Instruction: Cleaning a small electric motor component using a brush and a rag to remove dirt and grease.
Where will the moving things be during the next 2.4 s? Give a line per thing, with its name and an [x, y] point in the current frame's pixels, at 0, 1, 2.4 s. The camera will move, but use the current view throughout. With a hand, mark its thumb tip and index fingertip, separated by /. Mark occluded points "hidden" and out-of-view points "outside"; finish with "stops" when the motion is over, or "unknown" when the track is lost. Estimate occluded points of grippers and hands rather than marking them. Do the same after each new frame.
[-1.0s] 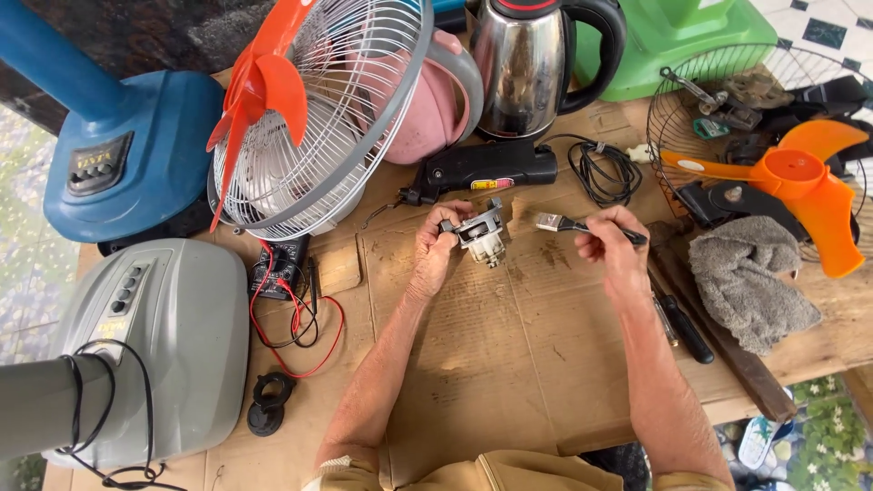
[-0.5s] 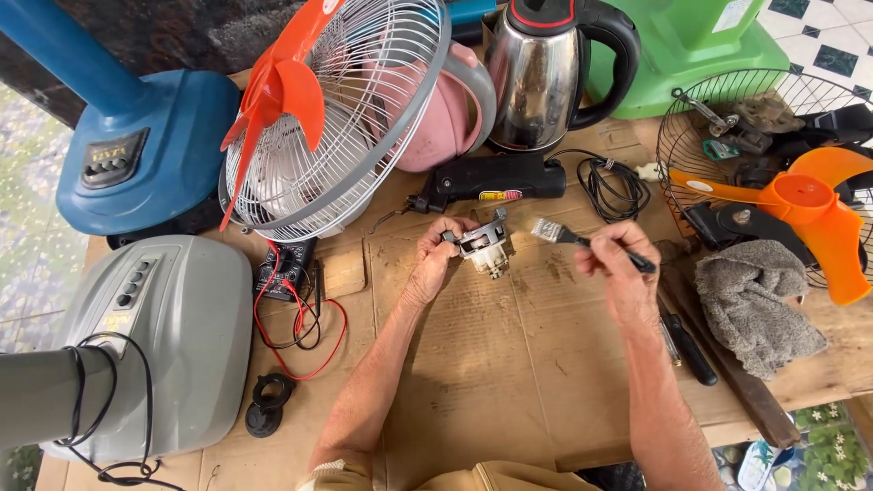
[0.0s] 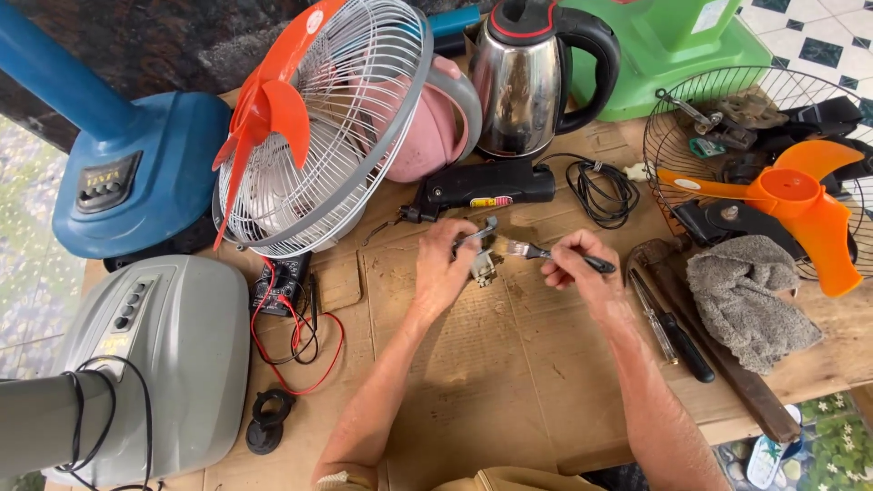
small metal and white plastic motor component: [479, 254] [501, 270] [494, 250]
black-handled paintbrush: [548, 255] [587, 247] [557, 254]
left hand: [471, 244]/[477, 235] [492, 250]/[492, 262] [473, 236]/[474, 249]
right hand: [554, 251]/[555, 253] [596, 239]/[597, 243] [565, 254]/[566, 258]

